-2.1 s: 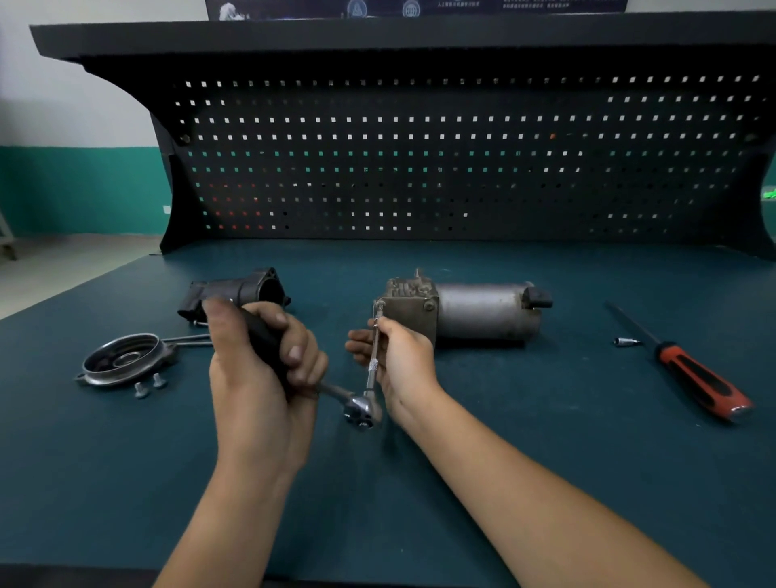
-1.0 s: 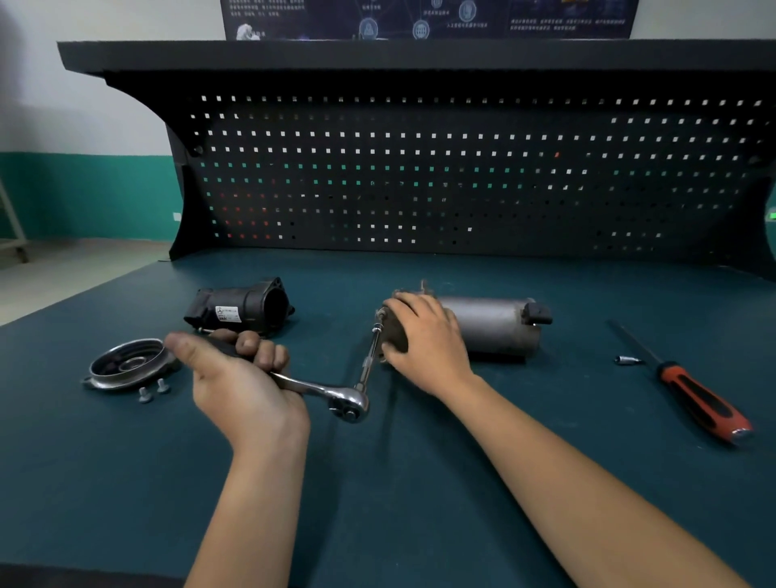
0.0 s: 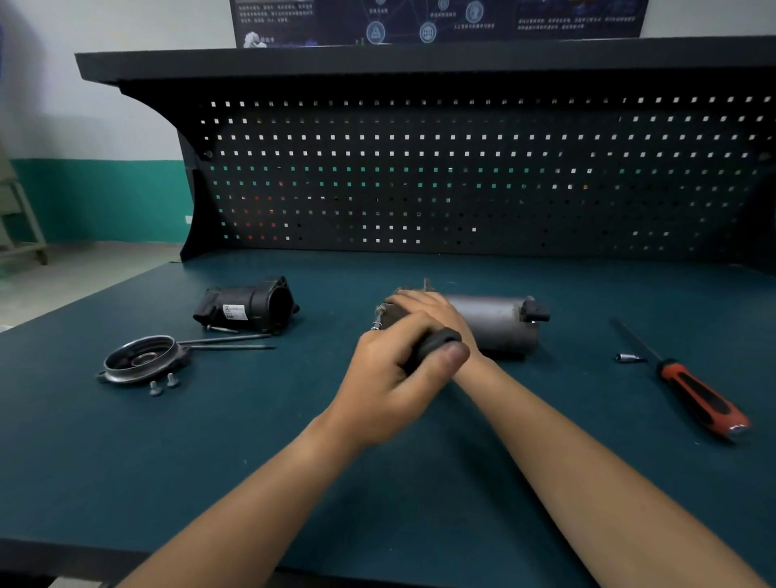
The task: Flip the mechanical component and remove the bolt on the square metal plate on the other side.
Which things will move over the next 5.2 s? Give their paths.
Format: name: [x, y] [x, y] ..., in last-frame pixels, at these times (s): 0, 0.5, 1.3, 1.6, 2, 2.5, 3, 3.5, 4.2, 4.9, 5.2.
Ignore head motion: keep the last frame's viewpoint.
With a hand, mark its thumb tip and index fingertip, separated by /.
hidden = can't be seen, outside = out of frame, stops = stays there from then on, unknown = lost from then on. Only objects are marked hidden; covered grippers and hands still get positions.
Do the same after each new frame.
ratchet wrench with black handle and extension: [412, 352] [351, 377] [341, 373] [340, 370] [330, 374] [336, 374] [329, 358] [319, 338] [404, 381] [365, 339] [341, 326]
left hand: [454, 329]/[450, 353] [312, 274]/[342, 317] [302, 283]/[342, 320] [292, 283]/[337, 320] [281, 291]/[318, 324] [290, 289]/[330, 324] [281, 250]/[314, 294] [275, 214]/[290, 261] [494, 375]/[454, 368] [443, 311]/[394, 324] [401, 293]/[363, 312]
right hand: [404, 318]/[391, 288] [407, 312]/[398, 286] [409, 339]/[425, 255] [452, 355]/[458, 279] [450, 358]/[465, 308] [449, 359]/[463, 309] [431, 351]/[445, 303] [432, 351]/[445, 305] [428, 348]/[448, 302] [431, 359]/[448, 293] [430, 345]/[449, 299]

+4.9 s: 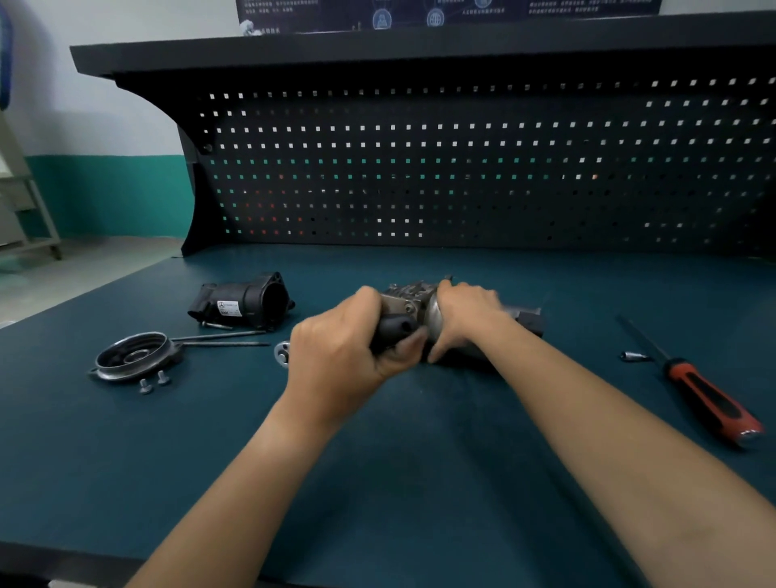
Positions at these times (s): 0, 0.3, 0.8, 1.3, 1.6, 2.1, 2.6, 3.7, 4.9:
ratchet wrench with black handle and extension: [346, 339] [322, 325] [316, 291] [314, 278] [322, 320] [294, 286] [289, 283] [279, 260] [421, 392]
left hand: [424, 311]/[379, 323] [381, 292]/[348, 310] [351, 250]/[333, 282] [352, 237]/[332, 271] [373, 295]/[341, 315] [313, 248]/[304, 272] [300, 246]/[301, 277] [271, 189]/[280, 243] [518, 403]/[474, 379]
right hand: [427, 357]/[445, 289] [426, 342]/[446, 295] [424, 338]/[449, 293] [421, 338]/[449, 293] [417, 335]/[445, 290] [415, 336]/[447, 288] [409, 338]/[446, 303] [410, 321]/[443, 304] [463, 352]/[448, 312]

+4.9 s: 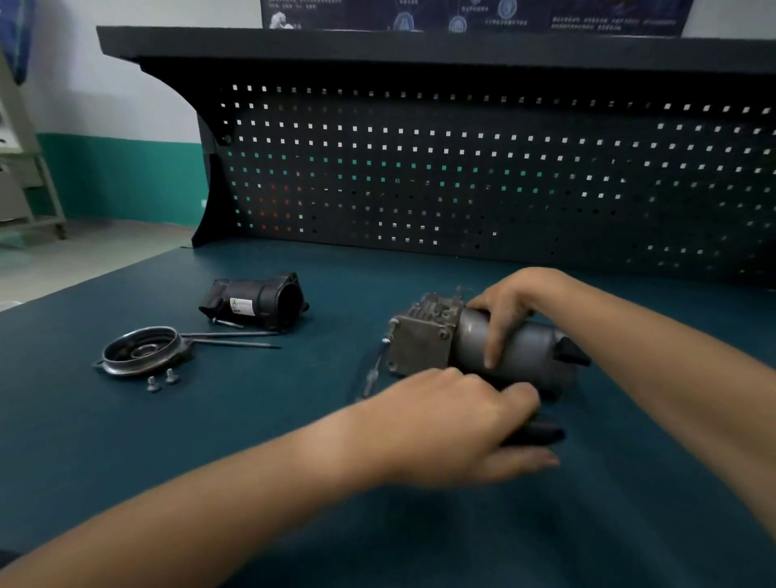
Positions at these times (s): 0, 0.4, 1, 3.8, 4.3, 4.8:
ratchet wrench with black handle and extension: [455, 418] [391, 354] [456, 397] [428, 366] [328, 335] [413, 352]
gray cylindrical motor assembly with square metal plate: [478, 343] [488, 349] [494, 338] stops
left hand: [564, 440]/[514, 409] [409, 221]/[409, 272] [545, 422]/[519, 416] [488, 346]/[458, 362] [232, 247]/[286, 275] [464, 336]/[451, 361]
right hand: [486, 372]/[469, 327] [492, 374]/[466, 320] [470, 321]/[463, 332] unknown

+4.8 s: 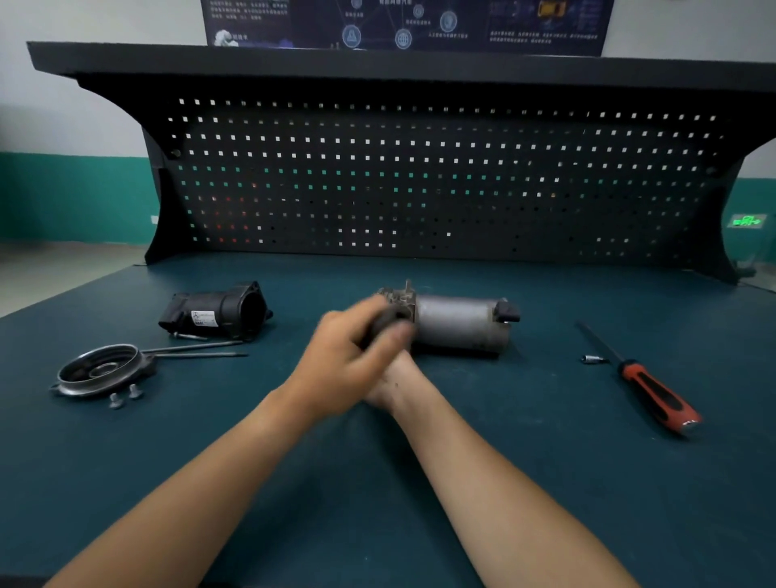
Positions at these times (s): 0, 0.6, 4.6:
ratchet wrench with black handle and extension: [370, 342] [312, 336] [391, 329]
left hand: [409, 320]/[402, 344] [239, 231]/[284, 264] [401, 284]/[405, 319]
right hand: [334, 292]/[329, 309] [387, 300]/[383, 290] unknown

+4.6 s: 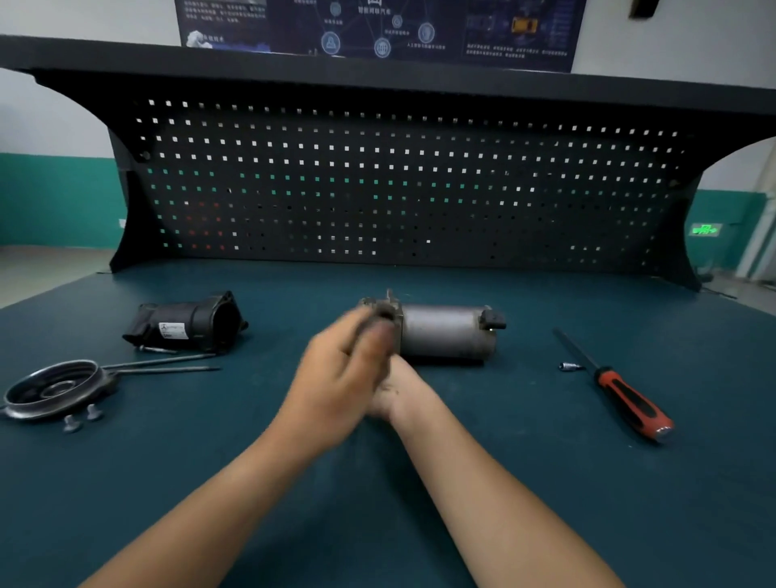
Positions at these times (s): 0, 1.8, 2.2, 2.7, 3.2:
ratchet wrench with black handle and extension: [370, 346] [324, 364] [295, 366] [288, 353] [269, 367]
left hand: [380, 299]/[384, 335] [334, 275]/[338, 330] [221, 272]/[284, 311] [187, 259]/[255, 289] [154, 293]/[224, 307]

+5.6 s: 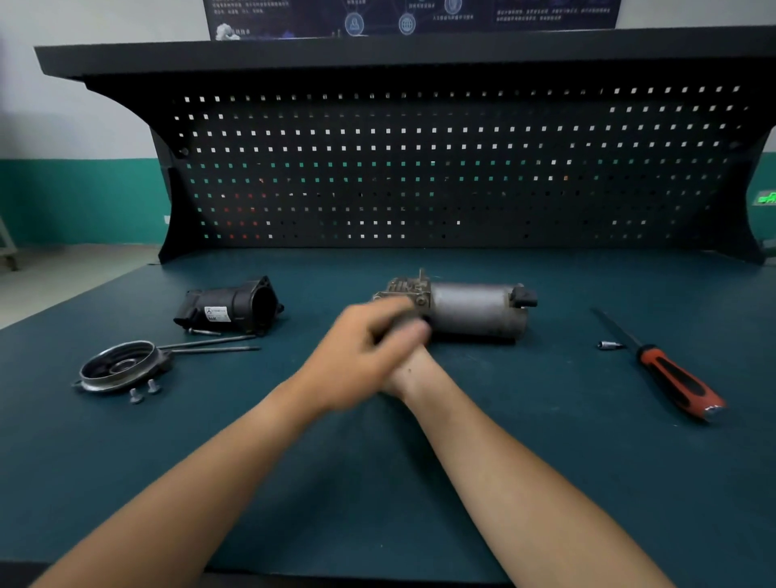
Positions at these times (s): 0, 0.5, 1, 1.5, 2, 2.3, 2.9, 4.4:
ratchet wrench with black handle and extension: [382, 342] [342, 336] [359, 331] [314, 347] [326, 338] [330, 321] [325, 336] [311, 348]
gray cylindrical motor assembly with square metal plate: [452, 309] [452, 309] [452, 309] [452, 309] [447, 314] [446, 307] [447, 323] [442, 326]
left hand: [425, 327]/[424, 343] [325, 262]/[349, 282] [383, 295]/[371, 312] [302, 298]/[313, 302] [311, 265]/[322, 285] [301, 231]/[319, 263] [281, 233]/[306, 253] [281, 264]/[303, 286]
right hand: [374, 325]/[366, 326] [372, 313]/[360, 319] [360, 315]/[343, 323] [366, 312]/[355, 323] [395, 275]/[395, 308] [455, 250]/[456, 279] [435, 280]/[450, 301] [361, 326]/[347, 332]

